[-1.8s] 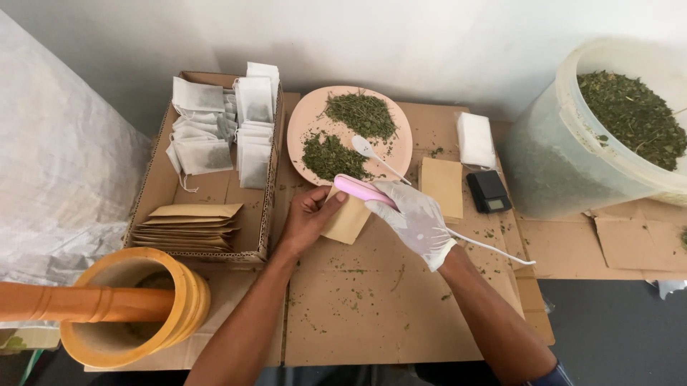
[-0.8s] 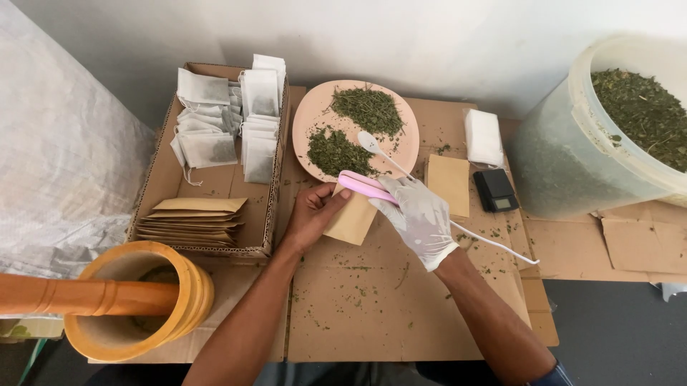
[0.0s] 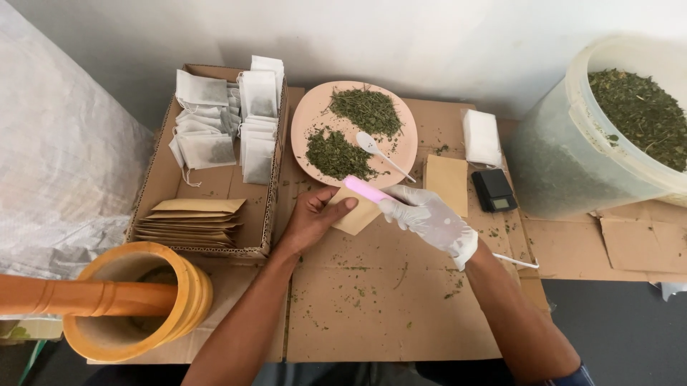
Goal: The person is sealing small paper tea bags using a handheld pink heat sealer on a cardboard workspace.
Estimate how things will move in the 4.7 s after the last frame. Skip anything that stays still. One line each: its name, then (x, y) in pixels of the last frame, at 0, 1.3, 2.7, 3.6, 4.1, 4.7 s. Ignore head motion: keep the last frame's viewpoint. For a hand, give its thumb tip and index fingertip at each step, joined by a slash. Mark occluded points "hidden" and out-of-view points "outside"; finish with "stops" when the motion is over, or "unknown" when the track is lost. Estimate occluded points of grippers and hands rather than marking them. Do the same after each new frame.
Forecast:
pink heat sealer: (374, 194) (376, 189) (375, 190) (375, 191) (375, 190) (417, 190)
left hand: (348, 202)/(349, 200) (347, 202)/(349, 204) (347, 203)/(350, 202) (346, 202)/(349, 202) (345, 200)/(349, 203) (337, 191)/(341, 191)
right hand: (378, 202)/(372, 198) (377, 203)/(383, 181) (376, 204)/(380, 185) (375, 204)/(380, 186) (375, 204)/(376, 187) (410, 208)/(419, 183)

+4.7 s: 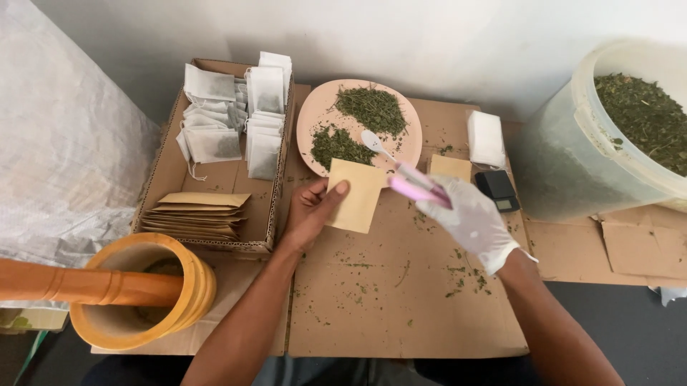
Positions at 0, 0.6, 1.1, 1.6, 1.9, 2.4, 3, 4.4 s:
pink heat sealer: (420, 188) (396, 238) stops
brown paper pouch: (354, 195) (355, 184) (366, 191) (393, 198) (358, 188) (182, 139) (212, 188) hidden
left hand: (339, 188)/(343, 188) (333, 180)/(341, 179) (343, 188)/(347, 187) (383, 202)/(387, 176) (337, 173)/(310, 207) (160, 110)/(169, 115) (201, 164)/(211, 165) (250, 186)/(234, 191)
right hand: (412, 205)/(422, 181) (392, 233)/(390, 204) (393, 203)/(395, 199) (401, 200)/(400, 197) (369, 182)/(370, 189) (400, 163)/(392, 149) (411, 185)/(410, 165) (361, 262)/(347, 248)

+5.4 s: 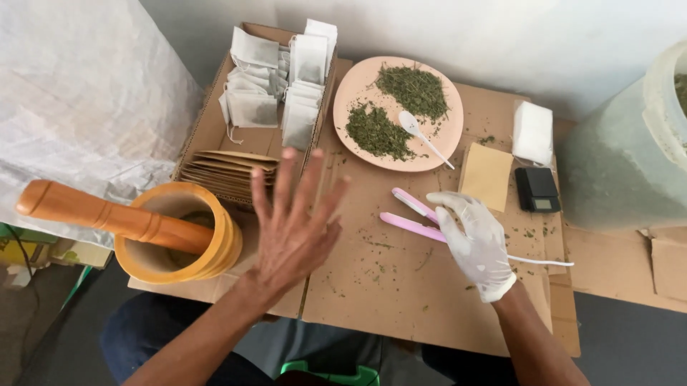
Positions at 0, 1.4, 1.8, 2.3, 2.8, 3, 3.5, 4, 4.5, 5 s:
white tea bag: (297, 129) (297, 129) (297, 129) (297, 129) (315, 86) (308, 88) (327, 43) (424, 154) (409, 172) (420, 176)
left hand: (326, 214)/(346, 171) (370, 219)/(379, 212) (333, 114)/(340, 112) (305, 95)/(278, 80) (301, 85)/(291, 86) (289, 85)/(288, 86) (292, 58)/(295, 51) (399, 160)/(409, 145) (414, 168)/(417, 130) (421, 205)/(410, 217)
right hand: (439, 210)/(430, 199) (458, 203)/(453, 193) (456, 215)/(450, 207) (465, 215)/(459, 206) (463, 215)/(456, 207) (461, 215)/(454, 206) (468, 212)/(455, 200) (384, 205)/(416, 146) (411, 172)/(408, 168) (423, 177)/(428, 165)

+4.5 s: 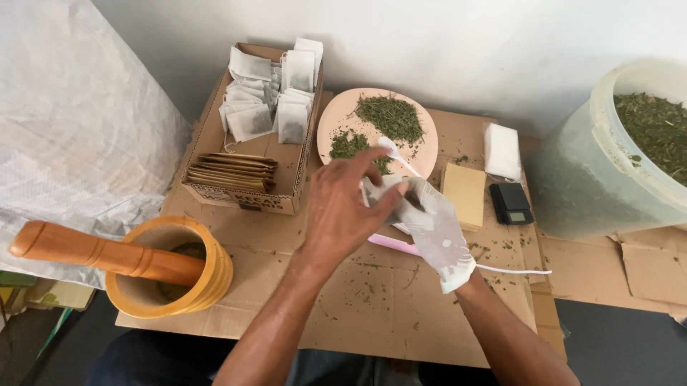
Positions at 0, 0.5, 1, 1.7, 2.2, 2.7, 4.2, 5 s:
pink heat sealer: (395, 243) (395, 243) (395, 243) (407, 238) (412, 233) (434, 209) (407, 211) (398, 208)
white tea bag: (382, 196) (395, 199) (385, 212) (362, 195) (359, 200) (382, 206) (390, 213) (382, 214)
left hand: (393, 191)/(393, 156) (402, 224)/(394, 236) (379, 220)/(374, 176) (350, 200)/(343, 153) (355, 207)/(356, 160) (373, 218)/(380, 171) (384, 223)/(386, 174) (381, 220)/(376, 170)
right hand: (392, 194)/(388, 190) (402, 198)/(406, 186) (388, 208)/(394, 202) (409, 256)/(422, 217) (425, 254)/(431, 229) (429, 234)/(439, 193) (414, 230)/(419, 208) (406, 229)/(410, 210)

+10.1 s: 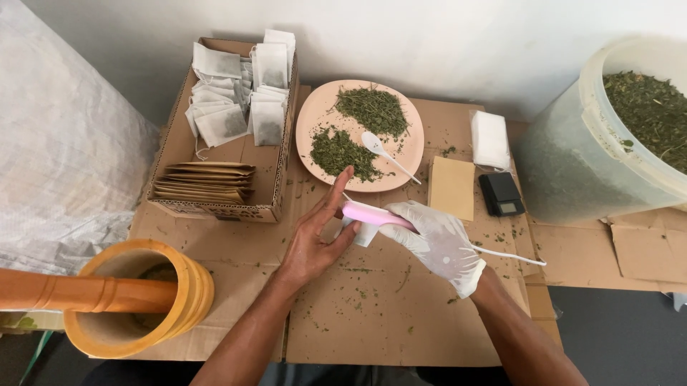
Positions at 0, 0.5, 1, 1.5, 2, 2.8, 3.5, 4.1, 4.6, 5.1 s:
pink heat sealer: (381, 216) (381, 216) (381, 216) (381, 217) (380, 217) (408, 199) (393, 242) (403, 248) stops
white tea bag: (364, 229) (364, 229) (364, 229) (364, 229) (365, 229) (354, 218) (339, 206) stops
left hand: (357, 224)/(346, 172) (357, 224)/(345, 172) (356, 224)/(345, 172) (357, 224)/(345, 172) (357, 224)/(345, 171) (346, 222)/(330, 169) (332, 212)/(305, 158) (335, 212)/(309, 158) stops
right hand: (383, 228)/(387, 211) (384, 230)/(387, 213) (384, 229)/(387, 213) (383, 229)/(386, 211) (384, 229)/(386, 212) (400, 217)/(404, 189) (391, 263)/(397, 229) (451, 222)/(455, 190) (455, 223)/(454, 200) (460, 211)/(464, 209)

